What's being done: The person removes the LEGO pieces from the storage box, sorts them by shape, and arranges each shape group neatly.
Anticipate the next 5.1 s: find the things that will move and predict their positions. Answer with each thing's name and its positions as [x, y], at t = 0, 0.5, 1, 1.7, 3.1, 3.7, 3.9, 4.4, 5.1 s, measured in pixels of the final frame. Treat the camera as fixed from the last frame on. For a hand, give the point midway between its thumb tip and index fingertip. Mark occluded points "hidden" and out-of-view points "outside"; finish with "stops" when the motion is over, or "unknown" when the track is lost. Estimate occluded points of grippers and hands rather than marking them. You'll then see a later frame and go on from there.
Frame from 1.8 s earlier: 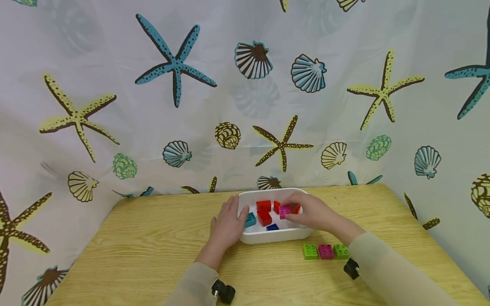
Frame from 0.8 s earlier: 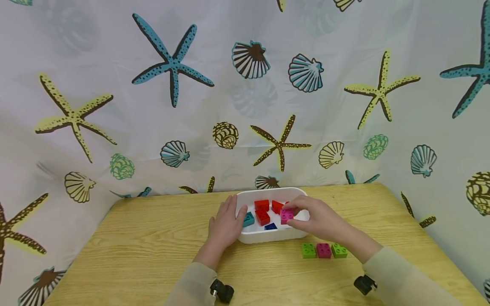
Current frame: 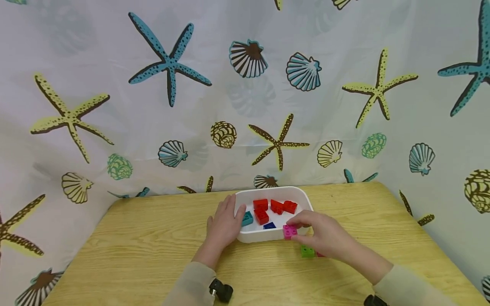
bright pink square brick: [289, 231] [289, 237] [288, 245] [288, 250] stops
right hand: [272, 224] [271, 229] [268, 235] [270, 241] [266, 204] [256, 211] [254, 212] [252, 215] [250, 216]

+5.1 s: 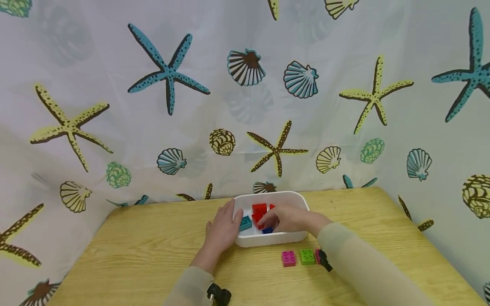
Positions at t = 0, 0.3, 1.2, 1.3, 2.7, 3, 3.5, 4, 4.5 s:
blue square brick: [268, 230] [268, 229] [271, 218] [272, 218] [277, 232] [277, 237] [275, 242] [268, 256] [269, 259]
right hand: [250, 222] [250, 222] [253, 211] [254, 210] [262, 225] [261, 230] [260, 235] [255, 248] [255, 251]

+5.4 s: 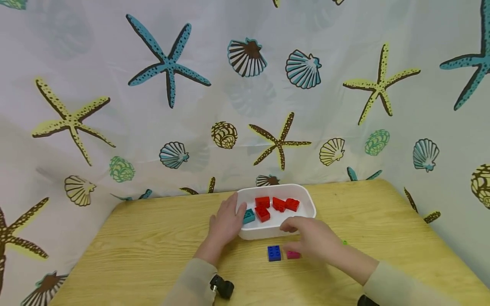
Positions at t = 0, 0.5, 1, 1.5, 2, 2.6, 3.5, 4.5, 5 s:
red curved brick: [292, 204] [292, 204] [292, 204] [292, 204] [292, 204] [293, 205] [291, 202] [295, 193] [304, 199]
right hand: [266, 231] [281, 202] [278, 194] [275, 197] [273, 198] [273, 200] [273, 199] [279, 191] [287, 194]

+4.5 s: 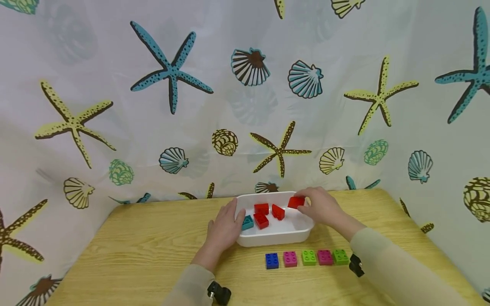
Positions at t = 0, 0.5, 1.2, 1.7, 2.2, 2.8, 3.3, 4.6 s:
red curved brick: [296, 201] [306, 207] [328, 226] [337, 253] [343, 273] [344, 280] stops
right hand: [279, 198] [288, 202] [307, 220] [316, 245] [320, 263] [320, 267] [322, 268] [284, 209]

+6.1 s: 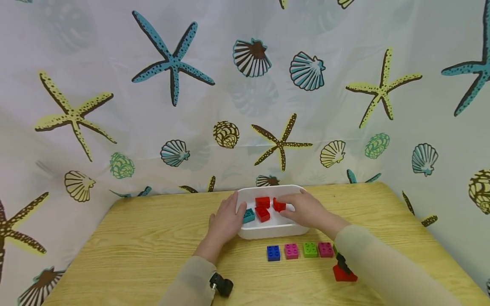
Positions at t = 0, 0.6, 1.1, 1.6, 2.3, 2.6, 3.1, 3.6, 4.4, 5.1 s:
red curved brick: [279, 205] [279, 204] [280, 205] [279, 207] [278, 207] [279, 206] [281, 201] [285, 200] [302, 212] [313, 233]
right hand: [263, 202] [262, 204] [262, 202] [263, 204] [264, 203] [264, 201] [267, 197] [272, 197] [287, 206] [297, 225]

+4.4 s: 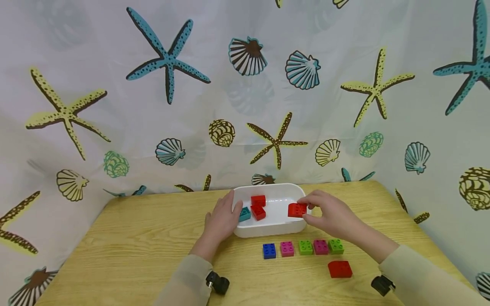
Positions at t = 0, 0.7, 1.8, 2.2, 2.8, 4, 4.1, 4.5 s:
red curved brick: [297, 210] [308, 231] [312, 267] [312, 270] stops
right hand: [283, 205] [292, 223] [294, 255] [295, 258] [294, 259] [292, 257] [290, 253] [284, 234]

